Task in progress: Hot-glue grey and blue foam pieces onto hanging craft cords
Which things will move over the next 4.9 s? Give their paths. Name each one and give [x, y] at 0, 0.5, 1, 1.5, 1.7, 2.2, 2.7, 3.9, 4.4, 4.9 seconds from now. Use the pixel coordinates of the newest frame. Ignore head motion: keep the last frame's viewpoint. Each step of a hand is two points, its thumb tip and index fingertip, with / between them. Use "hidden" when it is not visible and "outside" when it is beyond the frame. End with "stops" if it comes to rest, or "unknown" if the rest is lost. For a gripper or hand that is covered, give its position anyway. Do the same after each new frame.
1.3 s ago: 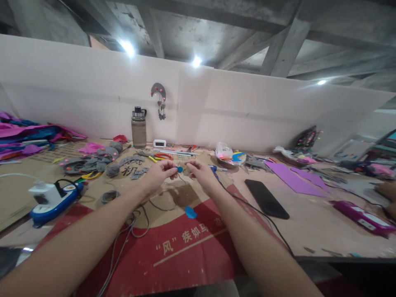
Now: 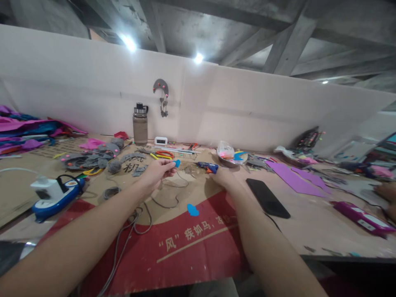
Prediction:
small blue foam piece: [178, 163] [174, 160] [171, 159] [168, 158] [168, 158] [168, 158] [168, 159] [169, 158] [169, 158] [177, 160]
blue hot glue gun: [209, 167] [209, 161] [202, 149] [193, 151] [191, 152] [190, 154] [190, 154] [191, 154] [198, 157] [205, 160]
left hand: [177, 164]/[175, 165] [174, 160]/[171, 163] [170, 160]/[168, 162] [167, 158]/[165, 160] [166, 158]/[165, 160] [167, 158]/[166, 160] [167, 158]/[167, 160] [168, 158]/[167, 160] [168, 158]/[167, 159] [175, 160]/[173, 161]
right hand: [212, 174]/[213, 173] [212, 166]/[212, 165] [200, 165]/[201, 156] [193, 162]/[192, 155] [192, 163]/[190, 154] [191, 164]/[189, 153] [192, 164]/[189, 152] [192, 164]/[192, 152] unknown

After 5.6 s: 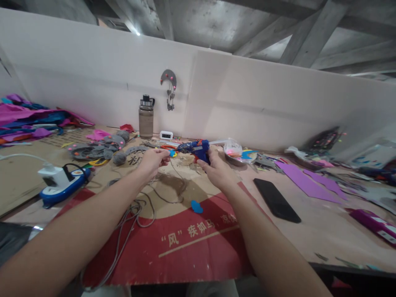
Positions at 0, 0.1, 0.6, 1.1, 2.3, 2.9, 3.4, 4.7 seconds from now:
small blue foam piece: [172, 153] [172, 153] [172, 153] [173, 154] [177, 152] [187, 157] [191, 161] [184, 159]
left hand: [172, 153]/[169, 154] [172, 153]/[170, 154] [172, 152]/[170, 154] [172, 153]/[171, 155] [177, 152]/[174, 153] [185, 157]/[184, 156] [190, 160]/[190, 162] [187, 159]/[183, 159]
right hand: [199, 159]/[198, 146] [199, 159]/[198, 146] [198, 160]/[197, 147] [198, 160]/[197, 147] [204, 159]/[203, 158] [195, 157]/[190, 153] [192, 158]/[191, 158] [193, 159]/[192, 157]

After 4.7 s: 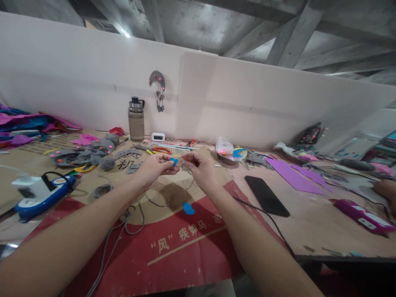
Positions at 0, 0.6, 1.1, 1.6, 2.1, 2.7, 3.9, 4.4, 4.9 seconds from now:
left hand: [177, 162]/[174, 161] [180, 164]/[179, 165] [180, 165]/[179, 166] [182, 168]/[179, 167] [181, 167]/[179, 168] stops
right hand: [183, 161]/[182, 159] [184, 162]/[182, 164] [183, 163]/[182, 165] [183, 163]/[182, 165] [183, 164]/[180, 160] [184, 162]/[184, 167] stops

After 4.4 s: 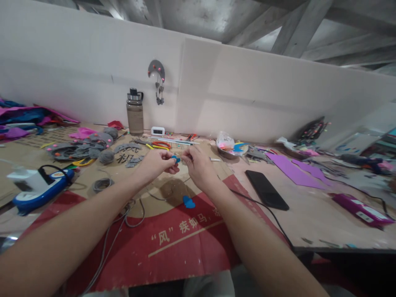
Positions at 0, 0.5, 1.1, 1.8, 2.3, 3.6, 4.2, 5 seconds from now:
small blue foam piece: [176, 158] [177, 158] [176, 158] [178, 158] [178, 163] [176, 159] [177, 161] [166, 147]
grey craft cord: [165, 200] [164, 200] [164, 200] [164, 199] [163, 199] [163, 200] [163, 200] [157, 196]
left hand: [178, 161]/[177, 164] [178, 162]/[178, 164] [178, 160]/[177, 163] [179, 160]/[177, 163] [178, 159]/[179, 162] [178, 157]/[175, 158] [179, 158]/[179, 159] [169, 145]/[166, 146]
right hand: [184, 156]/[184, 160] [184, 155]/[185, 160] [182, 156]/[183, 160] [182, 156]/[184, 160] [183, 160]/[183, 162] [182, 157]/[181, 161] [183, 158]/[182, 162] [174, 164]/[170, 168]

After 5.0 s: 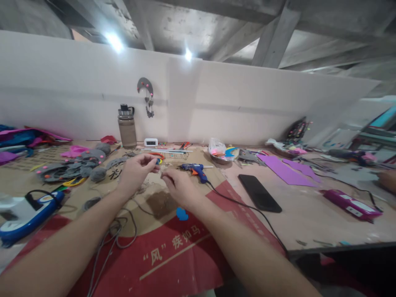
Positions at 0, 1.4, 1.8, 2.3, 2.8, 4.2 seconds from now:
small blue foam piece: [157, 162] [149, 153] stops
blue hot glue gun: [196, 170] [191, 168] [194, 147] [177, 151] [174, 153] [173, 155]
left hand: [159, 159]/[157, 160] [147, 151]/[147, 152] stops
right hand: [165, 178]/[162, 182] [199, 176]/[199, 175] [191, 163]/[191, 157] [178, 166]/[178, 158] [176, 168]/[174, 161] [175, 168]/[173, 163]

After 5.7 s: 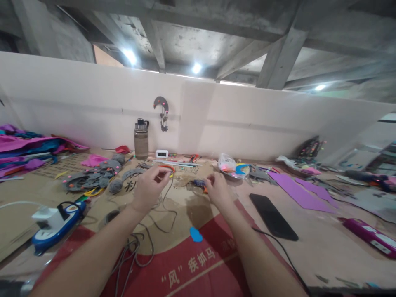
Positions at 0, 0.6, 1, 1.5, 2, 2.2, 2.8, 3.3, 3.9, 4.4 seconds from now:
small blue foam piece: hidden [173, 175] [177, 179] [177, 181] stops
grey craft cord: [167, 232] [173, 220] [172, 229] stops
left hand: [169, 174]/[170, 174] [171, 174]/[172, 175] [177, 177]/[176, 179] [177, 178]/[176, 181] [178, 178]/[181, 180] [181, 180]/[181, 179] [178, 179]/[177, 181] stops
right hand: [204, 179]/[207, 181] [178, 176]/[178, 178] [182, 177]/[182, 180] [182, 178]/[182, 182] [185, 178]/[184, 181] [185, 178]/[184, 181] [183, 181]/[181, 182] [183, 181]/[182, 185] [185, 180]/[183, 182] [183, 181]/[180, 180]

